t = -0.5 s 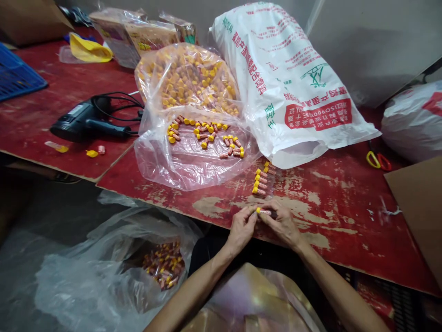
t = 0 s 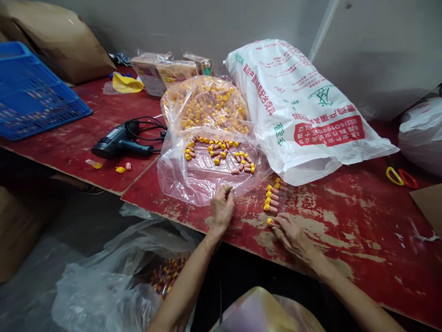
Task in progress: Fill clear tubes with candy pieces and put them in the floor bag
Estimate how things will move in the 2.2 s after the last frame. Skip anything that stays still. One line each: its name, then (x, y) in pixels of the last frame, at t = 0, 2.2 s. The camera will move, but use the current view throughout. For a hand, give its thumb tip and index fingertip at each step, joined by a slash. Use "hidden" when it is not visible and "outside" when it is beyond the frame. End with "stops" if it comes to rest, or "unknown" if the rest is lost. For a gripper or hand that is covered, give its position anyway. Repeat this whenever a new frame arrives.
clear candy tube with yellow cap: (274, 223) (256, 257)
right hand: (275, 227)/(270, 222) (214, 290)/(205, 289)

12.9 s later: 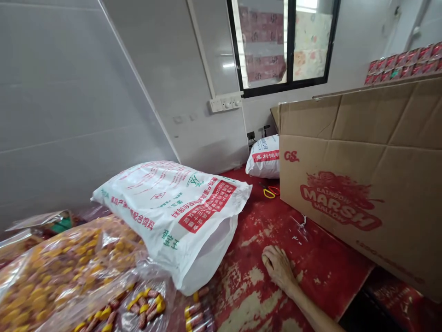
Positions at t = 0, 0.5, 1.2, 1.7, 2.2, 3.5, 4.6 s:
right hand: (264, 255)/(261, 258) (270, 261)/(270, 258) outside unknown

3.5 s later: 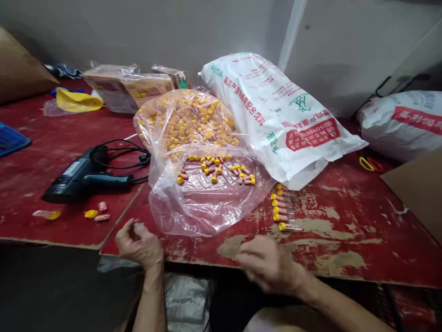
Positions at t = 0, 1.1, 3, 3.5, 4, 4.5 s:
pink candy piece with yellow cap: hidden hidden (256, 209) (302, 216) (301, 221) (308, 230)
clear plastic tube: hidden hidden hidden (309, 218) (313, 217) (312, 233)
left hand: (140, 224)/(137, 218) (223, 218)/(218, 214) (255, 211)/(246, 208) (303, 217)/(292, 212) (302, 223)/(292, 218) (306, 232)/(303, 224)
right hand: (248, 263)/(240, 261) (308, 219)/(305, 219) (293, 169)/(293, 163) (317, 221)/(307, 211) (322, 219)/(322, 211) (311, 233)/(307, 228)

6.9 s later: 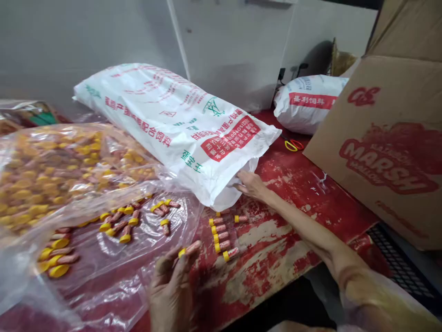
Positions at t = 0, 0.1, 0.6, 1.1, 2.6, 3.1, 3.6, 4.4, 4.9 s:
pink candy piece with yellow cap: (189, 250) (204, 254) (237, 254) (250, 246) (240, 208) stops
clear plastic tube: (237, 184) (247, 197) (252, 248) (256, 244) hidden (245, 208) stops
pink candy piece with yellow cap: hidden hidden hidden hidden (211, 250) (209, 253) (201, 247) (246, 252) (257, 214)
clear plastic tube: hidden hidden hidden hidden hidden hidden hidden (251, 250) (263, 214)
left hand: (186, 254)/(179, 251) (200, 254)/(190, 248) (230, 262)/(225, 256) (243, 258)/(248, 248) (204, 255)/(201, 250) (203, 256)/(202, 253) (195, 255)/(193, 250) (239, 264)/(241, 251) (154, 218)/(158, 215)
right hand: (233, 186)/(234, 181) (246, 198)/(245, 193) (250, 259)/(243, 250) (250, 255)/(244, 249) unknown

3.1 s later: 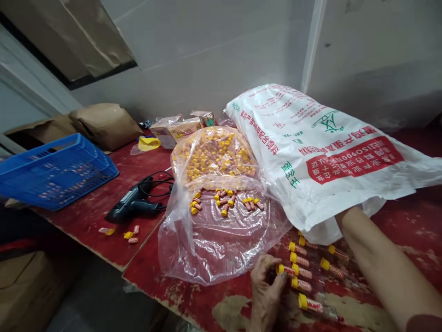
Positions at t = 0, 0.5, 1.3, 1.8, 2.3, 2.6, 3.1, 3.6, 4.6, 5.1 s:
pink candy piece with yellow cap: (287, 270) (279, 257) (339, 314) (363, 274) (358, 264) stops
clear plastic tube: hidden hidden (348, 319) (374, 281) (371, 270) (371, 270) (371, 270) (371, 270) hidden hidden
pink candy piece with yellow cap: hidden hidden hidden hidden hidden (274, 253) (347, 323) (365, 316) (354, 304) (354, 304)
clear plastic tube: hidden hidden hidden hidden hidden (356, 211) outside (380, 328) (368, 313) (368, 313)
pink candy piece with yellow cap: hidden hidden hidden hidden hidden hidden hidden hidden (255, 226) (264, 247)
left hand: (284, 271)/(283, 266) (277, 263)/(273, 255) (333, 323)/(339, 310) (249, 204)/(251, 204) unknown

